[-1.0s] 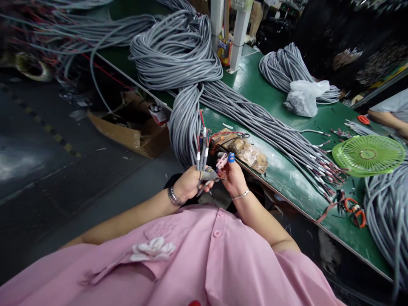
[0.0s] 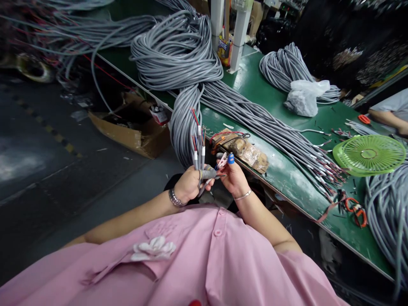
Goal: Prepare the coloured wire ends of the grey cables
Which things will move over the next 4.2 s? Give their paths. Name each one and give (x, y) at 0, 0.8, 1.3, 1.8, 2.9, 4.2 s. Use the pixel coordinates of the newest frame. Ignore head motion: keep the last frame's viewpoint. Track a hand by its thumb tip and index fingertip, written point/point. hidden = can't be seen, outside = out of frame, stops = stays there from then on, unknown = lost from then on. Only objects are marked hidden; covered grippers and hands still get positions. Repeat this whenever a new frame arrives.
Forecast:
left hand: (216, 173)/(213, 177) (212, 175)/(210, 178) (215, 173)/(212, 176) (216, 175)/(213, 177) (214, 180)/(212, 187) (219, 174)/(216, 179)
right hand: (230, 154)/(221, 159) (231, 157)/(222, 159) (230, 156)/(224, 160) (231, 156)/(225, 159) (217, 177)/(219, 177) (233, 154)/(223, 159)

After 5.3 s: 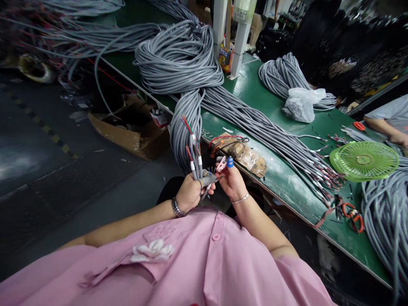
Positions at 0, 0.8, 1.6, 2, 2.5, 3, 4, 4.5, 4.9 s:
bunch of grey cables with coloured wire ends: (198, 173) (202, 180) (193, 178) (193, 177) (198, 178) (196, 176) (207, 170) (203, 169) (202, 168)
left hand: (216, 178)/(213, 182) (215, 190)/(212, 193) (210, 185)/(210, 188) (210, 182)/(208, 187) (212, 184)/(209, 191) (213, 183)/(209, 189) (218, 180)/(216, 182) (216, 179)/(214, 180) (216, 177)/(214, 179)
right hand: (230, 158)/(220, 162) (216, 188)/(215, 184) (213, 180)/(214, 181) (215, 181)/(216, 181) (215, 179)/(215, 179) (220, 176)/(218, 179) (233, 159)/(221, 162) (229, 161)/(222, 164) (234, 161)/(223, 167)

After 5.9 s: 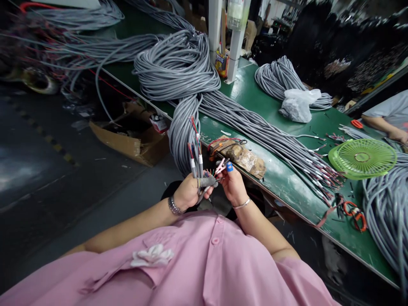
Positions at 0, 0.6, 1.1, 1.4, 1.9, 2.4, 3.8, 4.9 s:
bunch of grey cables with coloured wire ends: (198, 172) (199, 172) (196, 176) (196, 174) (194, 178) (193, 176) (197, 183) (194, 175)
left hand: (215, 179)/(214, 183) (216, 181)/(213, 185) (213, 181)/(212, 182) (214, 179)/(212, 180) (212, 182)/(211, 184) (212, 177)/(209, 179) (212, 190)/(210, 192) (213, 183)/(210, 183)
right hand: (229, 164)/(221, 169) (232, 160)/(219, 165) (228, 164)/(221, 168) (231, 162)/(221, 167) (235, 160)/(220, 166) (228, 163)/(221, 164) (211, 184)/(212, 183) (229, 164)/(221, 168)

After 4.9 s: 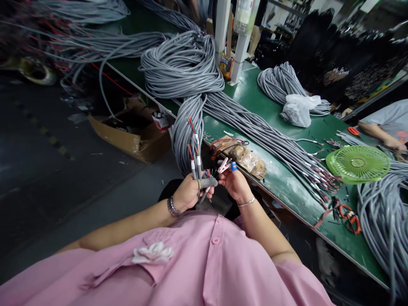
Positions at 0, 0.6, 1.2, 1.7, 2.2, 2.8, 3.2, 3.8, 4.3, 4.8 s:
bunch of grey cables with coloured wire ends: (197, 173) (202, 172) (197, 171) (197, 172) (198, 172) (199, 181) (206, 197) (164, 211) (113, 221) (196, 200)
left hand: (216, 181)/(213, 181) (220, 180)/(215, 182) (216, 177)/(213, 178) (216, 178)/(213, 179) (215, 180)/(213, 180) (217, 188)/(220, 183) (222, 206)/(224, 197) (181, 212)/(188, 203) (145, 212)/(151, 197) (208, 192)/(216, 185)
right hand: (232, 164)/(223, 168) (233, 159)/(223, 164) (231, 162)/(223, 166) (232, 162)/(222, 166) (234, 160)/(223, 164) (237, 178)/(229, 177) (217, 204)/(216, 196) (232, 204)/(228, 200) (215, 209)/(212, 208) (212, 203)/(206, 205)

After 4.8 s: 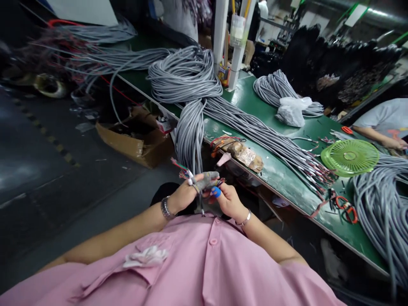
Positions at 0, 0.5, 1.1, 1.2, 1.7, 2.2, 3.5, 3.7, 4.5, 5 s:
bunch of grey cables with coloured wire ends: (198, 188) (199, 185) (179, 179) (183, 182) (204, 189) (203, 186) (197, 181) (195, 179) (202, 182) (196, 178)
left hand: (209, 180)/(216, 175) (211, 181)/(210, 190) (195, 176)/(198, 172) (201, 181)/(204, 177) (211, 192)/(207, 197) (216, 191)/(210, 192) (211, 182)/(208, 187) (210, 179)/(207, 183) (216, 187)/(211, 189) (211, 180)/(209, 185)
right hand: (213, 190)/(208, 193) (217, 187)/(214, 187) (201, 213)/(191, 219) (203, 204)/(197, 204) (214, 186)/(215, 184) (212, 181)/(215, 181) (214, 175)/(214, 177) stops

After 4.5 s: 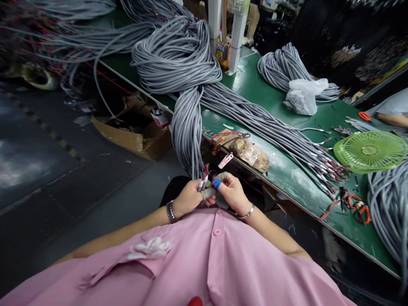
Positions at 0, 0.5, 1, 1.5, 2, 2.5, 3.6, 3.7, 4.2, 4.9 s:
bunch of grey cables with coloured wire ends: (202, 188) (196, 184) (197, 187) (195, 185) (193, 182) (201, 176) stops
left hand: (218, 192)/(213, 194) (212, 185)/(210, 189) (213, 187)/(212, 192) (211, 185)/(210, 188) (209, 181)/(207, 185) (217, 177)/(216, 182) (216, 178)/(216, 182) (217, 177)/(215, 181) (218, 178)/(216, 181) (215, 175)/(214, 180)
right hand: (213, 182)/(217, 183) (216, 180)/(218, 181) (214, 181)/(215, 182) (215, 181)/(217, 182) (228, 171)/(223, 178) (233, 154)/(222, 159) (230, 157)/(223, 162) (230, 157)/(223, 162) (231, 153)/(223, 160) (233, 154)/(222, 159)

